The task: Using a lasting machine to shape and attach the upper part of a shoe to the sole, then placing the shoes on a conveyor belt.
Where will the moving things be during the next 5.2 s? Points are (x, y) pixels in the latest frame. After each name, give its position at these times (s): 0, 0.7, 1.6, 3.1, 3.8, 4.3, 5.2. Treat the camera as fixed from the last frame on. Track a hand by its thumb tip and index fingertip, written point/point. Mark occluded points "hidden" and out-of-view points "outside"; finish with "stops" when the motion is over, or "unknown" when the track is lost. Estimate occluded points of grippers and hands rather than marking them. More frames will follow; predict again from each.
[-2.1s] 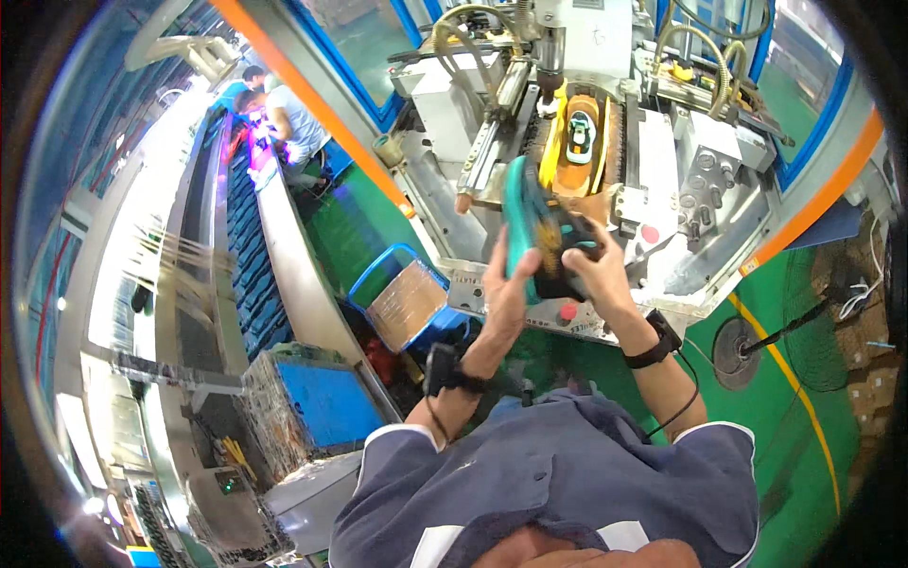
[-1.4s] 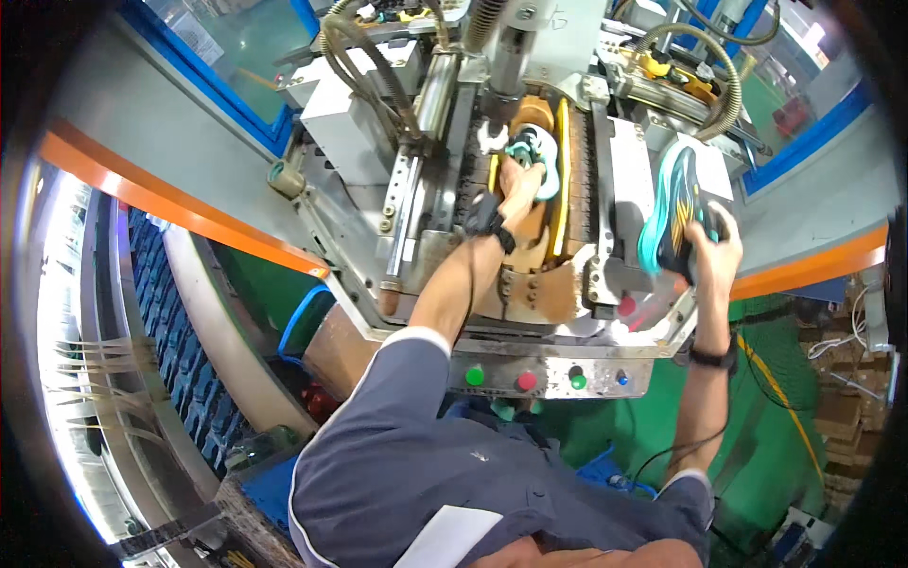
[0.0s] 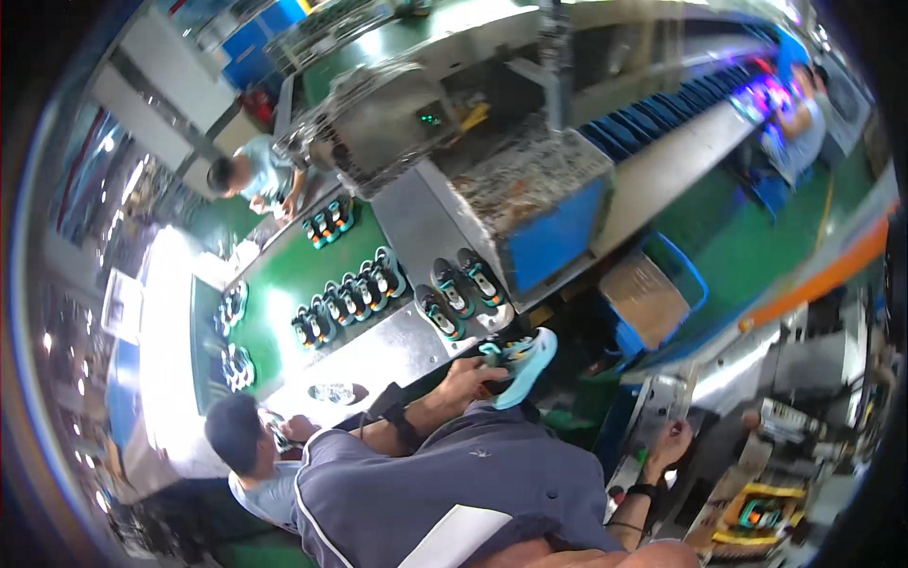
black and white sneaker with pale blue sole: (521, 365) (360, 214) hidden hidden hidden (359, 201) (359, 201)
black sneaker with teal and yellow sole: hidden (382, 26) (415, 19) outside (740, 542) (754, 536) hidden
black sneaker with teal and yellow sole: hidden hidden hidden (753, 541) (685, 396) (504, 380) (424, 257)
left hand: (502, 370)/(503, 368) (372, 219)/(373, 227) (448, 259)/(468, 260) (741, 545)/(751, 529) (655, 406)/(658, 387) (490, 389)/(495, 387) (445, 270)/(415, 268)
right hand: (673, 419)/(679, 416) (413, 2)/outside outside outside (753, 536)/(757, 538) (666, 445)/(672, 440) (615, 190)/(626, 175)

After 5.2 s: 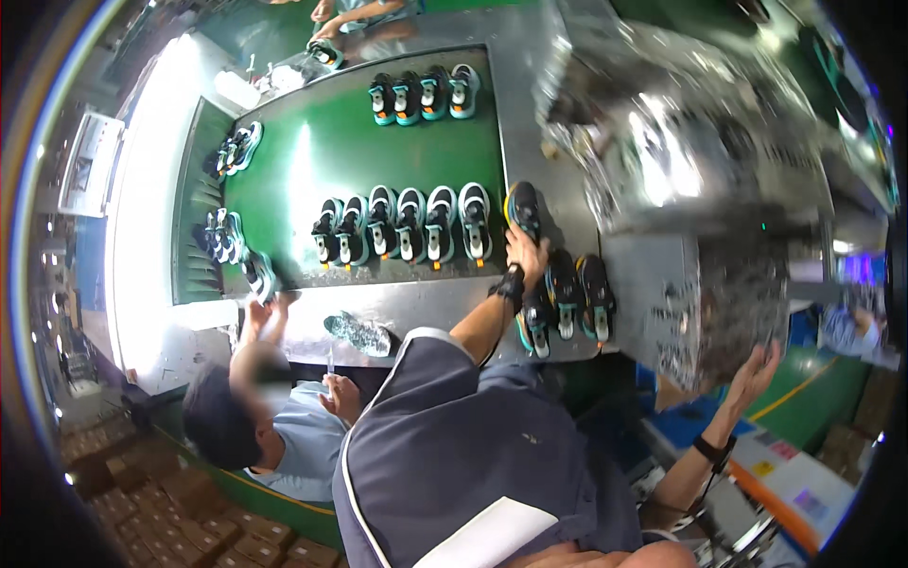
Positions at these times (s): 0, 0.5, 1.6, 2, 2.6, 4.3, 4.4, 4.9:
black and white sneaker with pale blue sole: (464, 89) (439, 82) (339, 72) (362, 24) stops
black sneaker with teal and yellow sole: hidden hidden hidden (791, 34) outside outside outside (632, 556)
black sneaker with teal and yellow sole: hidden hidden hidden hidden hidden outside outside (679, 522)
left hand: (540, 238)/(505, 217) (465, 101)/(442, 89) (381, 110)/(360, 101) (412, 107)/(392, 100) (526, 232)/(523, 218) outside outside (657, 514)/(664, 494)
right hand: (761, 346)/(774, 339) (765, 315)/(779, 314) (771, 309)/(780, 306) (807, 365)/(811, 361) unknown

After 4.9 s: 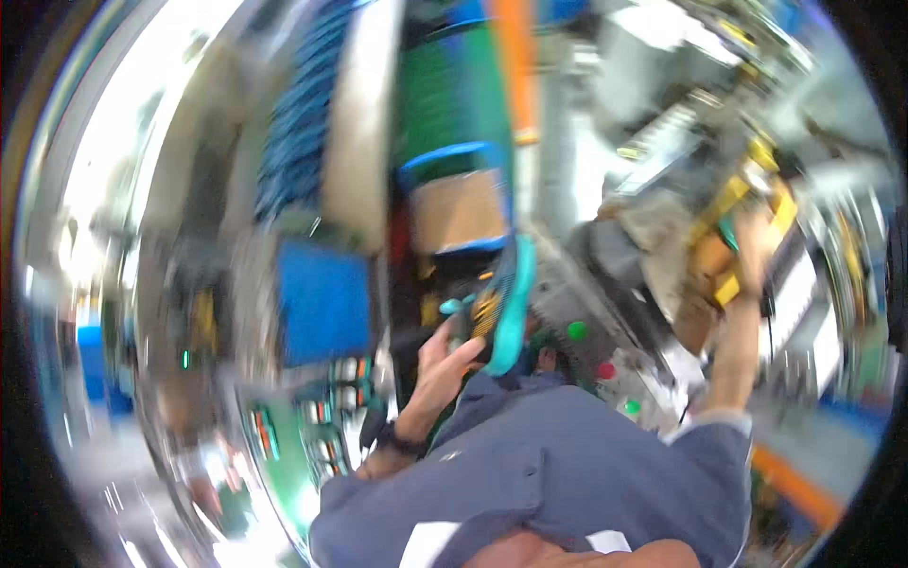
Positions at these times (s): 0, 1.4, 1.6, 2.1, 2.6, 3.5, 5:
black sneaker with teal and yellow sole: (497, 304) (323, 410) (315, 411) (316, 424) stops
black sneaker with teal and yellow sole: hidden (139, 357) (136, 356) (128, 375) (411, 375) (749, 479) (769, 259)
black sneaker with teal and yellow sole: hidden hidden hidden hidden hidden (771, 258) (445, 389)
left hand: (483, 344)/(482, 314) (340, 404)/(332, 420) (331, 405)/(327, 419) (305, 403)/(306, 396) (391, 374)/(436, 361) (769, 288)/(761, 250) (441, 413)/(442, 400)
right hand: (750, 223)/(756, 213) (132, 328)/(122, 311) (138, 351)/(132, 328) (149, 344)/(106, 349) (435, 443)/(437, 391) (746, 495)/(759, 498) (604, 297)/(602, 289)

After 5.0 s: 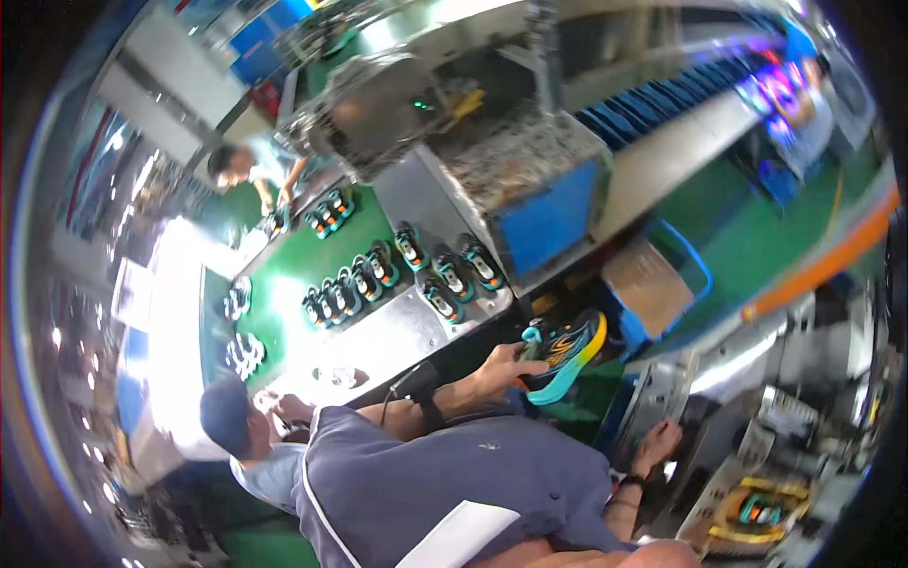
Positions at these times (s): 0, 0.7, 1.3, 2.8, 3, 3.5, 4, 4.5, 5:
black sneaker with teal and yellow sole: hidden hidden hidden outside (741, 557) (742, 544) (716, 343) (581, 375) (392, 265)
black sneaker with teal and yellow sole: (563, 355) (363, 212) (351, 189) hidden hidden hidden hidden hidden (345, 197)
black sneaker with teal and yellow sole: hidden outside (363, 23) outside outside outside (749, 531) (758, 530) hidden
left hand: (546, 366)/(544, 359) (375, 220)/(378, 224) (373, 203)/(358, 208) (711, 566)/(724, 546) (726, 565)/(746, 537) (738, 530)/(738, 527) (661, 337)/(666, 320) (555, 381)/(559, 371) (397, 280)/(402, 279)
right hand: (663, 424)/(668, 419) outside (363, 8)/(347, 18) outside outside outside (763, 526)/(764, 538) (654, 433)/(657, 430) (683, 158)/(683, 146)

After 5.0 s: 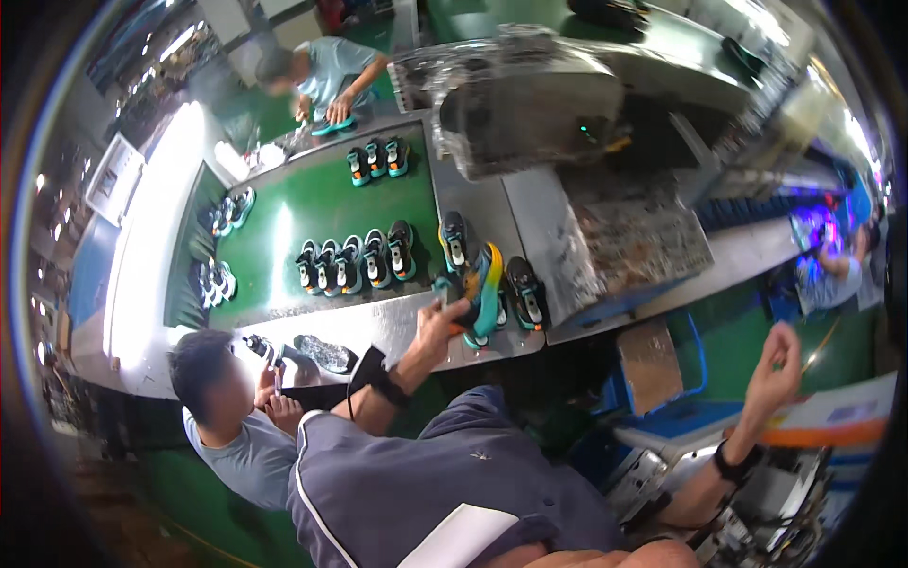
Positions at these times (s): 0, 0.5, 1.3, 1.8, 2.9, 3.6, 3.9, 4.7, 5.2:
black sneaker with teal and yellow sole: (475, 293) (423, 176) hidden hidden hidden hidden hidden (416, 147) (416, 147)
black sneaker with teal and yellow sole: hidden hidden hidden hidden outside (666, 501) (618, 503) (431, 215) (433, 140)
black sneaker with teal and yellow sole: hidden outside outside (692, 476) outside outside outside hidden hidden
black sneaker with teal and yellow sole: hidden hidden hidden hidden hidden hidden hidden (646, 5) outside
left hand: (466, 303)/(466, 300) (430, 175)/(428, 184) (521, 266)/(534, 275) (681, 460)/(700, 454) outside (642, 503)/(648, 486) (594, 497)/(597, 483) (428, 227)/(431, 225) (439, 149)/(423, 147)
right hand: (775, 336)/(779, 327) (606, 1)/outside outside (724, 522)/(736, 494) outside outside (611, 518)/(616, 518) (743, 132)/(748, 126) outside

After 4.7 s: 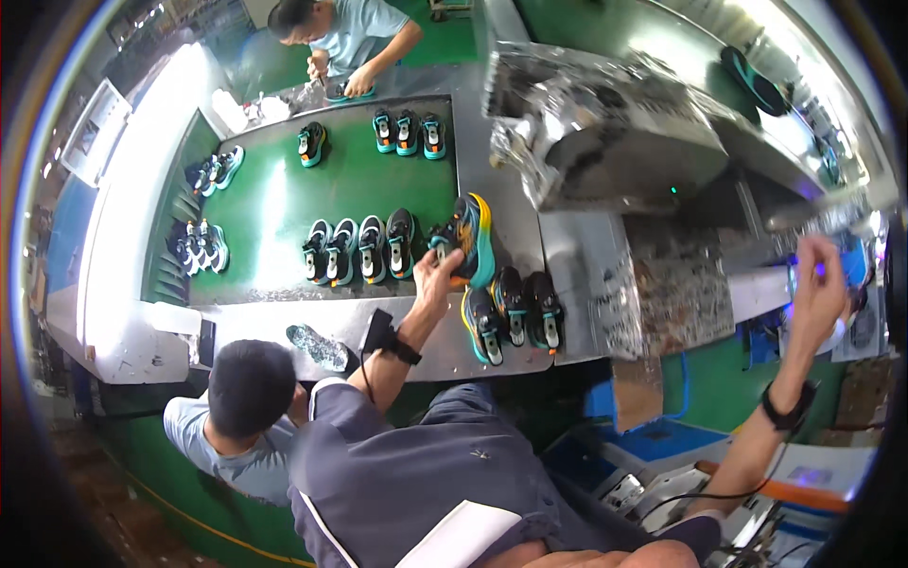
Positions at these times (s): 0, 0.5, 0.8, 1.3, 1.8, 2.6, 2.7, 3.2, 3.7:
black sneaker with teal and yellow sole: (465, 241) (446, 129) (438, 117) stops
black sneaker with teal and yellow sole: hidden hidden hidden hidden hidden outside outside outside (649, 517)
black sneaker with teal and yellow sole: (753, 81) outside outside (691, 118) (668, 548) outside outside outside outside
left hand: (460, 253)/(460, 247) (453, 142)/(435, 137) (464, 168)/(448, 152) (576, 253)/(614, 290) (653, 537)/(657, 533) outside outside (648, 565)/(653, 552) (626, 513)/(631, 495)
right hand: (803, 246)/(806, 237) outside outside (734, 168)/(736, 102) outside outside outside outside (625, 565)/(632, 565)

